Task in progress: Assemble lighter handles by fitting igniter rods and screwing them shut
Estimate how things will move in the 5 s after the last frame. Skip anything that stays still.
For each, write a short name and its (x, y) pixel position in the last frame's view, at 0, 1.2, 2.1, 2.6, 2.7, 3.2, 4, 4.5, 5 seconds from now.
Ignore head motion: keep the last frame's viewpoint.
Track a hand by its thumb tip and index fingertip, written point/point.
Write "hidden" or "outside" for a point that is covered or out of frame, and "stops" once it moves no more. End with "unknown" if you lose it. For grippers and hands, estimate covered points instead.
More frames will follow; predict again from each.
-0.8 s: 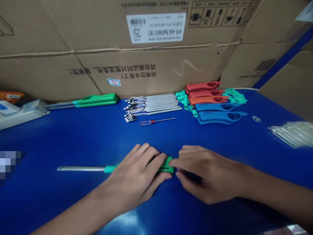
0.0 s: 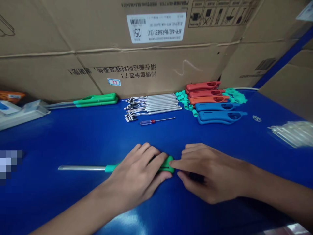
small screwdriver with purple and red handle: (153, 121) (153, 121) (172, 127) (175, 133) (173, 134) (173, 136) (172, 140) (172, 143) (172, 143)
left hand: (169, 173)/(169, 160) (165, 166)/(160, 157) (168, 173)/(171, 165) (165, 169)/(168, 158) (165, 169)/(167, 159) stops
right hand: (183, 175)/(186, 183) (163, 148)/(161, 135) (171, 143)/(172, 147) (173, 148)/(170, 149) (173, 149)/(169, 149) (172, 151)/(169, 152) (171, 152)/(169, 153) (169, 155)/(171, 154) (170, 155)/(168, 155)

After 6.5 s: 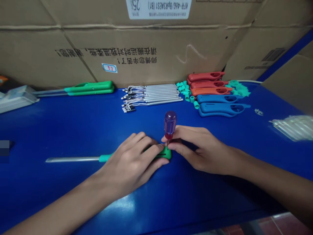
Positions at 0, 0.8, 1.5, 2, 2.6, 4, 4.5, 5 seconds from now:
small screwdriver with purple and red handle: (169, 134) (169, 135) (171, 133) (167, 129) (169, 131) (180, 142) (183, 125) (195, 124)
left hand: (164, 160)/(165, 151) (165, 159)/(164, 150) (165, 154)/(163, 147) (160, 155)/(166, 145) (160, 155)/(165, 147) (162, 160)/(163, 157) (162, 161)/(167, 152) (162, 158)/(167, 147)
right hand: (170, 147)/(164, 148) (169, 148)/(166, 149) (168, 144)/(169, 145) (168, 140)/(164, 143) (167, 143)/(169, 145) (164, 145)/(186, 152) (167, 138)/(189, 150) (179, 137)/(183, 140)

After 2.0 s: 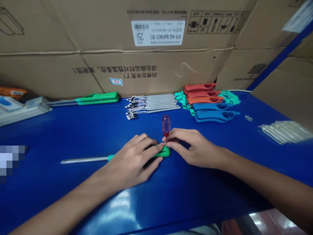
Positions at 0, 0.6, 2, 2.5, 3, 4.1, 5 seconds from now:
small screwdriver with purple and red handle: (166, 133) (168, 135) (178, 144) (180, 130) (190, 128) (172, 135) (172, 135)
left hand: (161, 157)/(166, 148) (161, 157)/(165, 149) (162, 161)/(163, 158) (163, 162)/(167, 154) (162, 159)/(167, 150) stops
right hand: (168, 143)/(164, 145) (166, 146)/(169, 147) (164, 147)/(183, 153) (166, 141)/(185, 151) (177, 141)/(180, 143) (171, 147)/(170, 152) (170, 148)/(172, 152)

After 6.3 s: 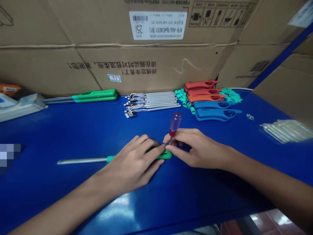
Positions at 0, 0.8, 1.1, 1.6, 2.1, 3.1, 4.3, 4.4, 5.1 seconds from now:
small screwdriver with purple and red handle: (172, 133) (178, 141) (179, 135) (178, 133) (174, 138) (173, 137) (171, 138) stops
right hand: (167, 147)/(167, 149) (166, 150)/(168, 141) (167, 146)/(169, 127) (172, 146)/(174, 106) (176, 147)/(163, 123) (178, 144)/(169, 124) (177, 145)/(162, 132) (176, 145)/(162, 133) (179, 147)/(163, 135)

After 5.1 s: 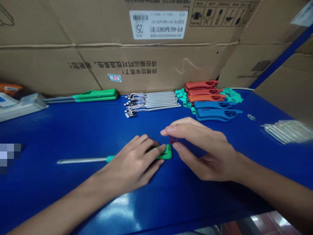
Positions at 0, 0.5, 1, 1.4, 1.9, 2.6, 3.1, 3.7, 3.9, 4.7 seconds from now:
green lighter with long metal nozzle: (112, 158) (112, 158) (112, 158) (112, 158) (112, 158) (126, 157) (128, 155) (135, 151) (136, 153) (139, 147)
small screwdriver with purple and red handle: (173, 140) (173, 138) (173, 137) (174, 137) (187, 128) (171, 138) stops
left hand: (162, 160)/(166, 151) (162, 160)/(166, 151) (162, 160)/(166, 151) (162, 160)/(166, 152) (162, 160)/(166, 149) (156, 159)/(157, 152) (153, 157)/(160, 149) (154, 157)/(161, 149) (154, 158)/(161, 149) (159, 157)/(159, 143)
right hand: (178, 147)/(163, 135) (178, 144)/(163, 132) (178, 141)/(163, 128) (177, 141)/(166, 130) (184, 132)/(191, 125) (168, 160)/(164, 148) (166, 158)/(162, 152) (169, 158)/(165, 152) (169, 159)/(165, 153) (169, 155)/(165, 155)

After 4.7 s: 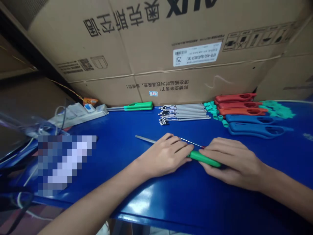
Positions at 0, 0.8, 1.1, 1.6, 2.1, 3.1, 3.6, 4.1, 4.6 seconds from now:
green lighter with long metal nozzle: (175, 149) (176, 139) (176, 140) (176, 140) (176, 140) (176, 142) stops
left hand: (193, 160)/(192, 148) (194, 158)/(203, 155) (193, 157)/(203, 155) (192, 157)/(203, 154) (192, 158)/(202, 155) (194, 157)/(204, 160) (197, 159)/(205, 164) (196, 158)/(205, 166) (198, 159)/(204, 162)
right hand: (203, 160)/(199, 159) (197, 164)/(180, 149) (196, 164)/(183, 156) (195, 165)/(180, 150) (196, 165)/(181, 154) unknown

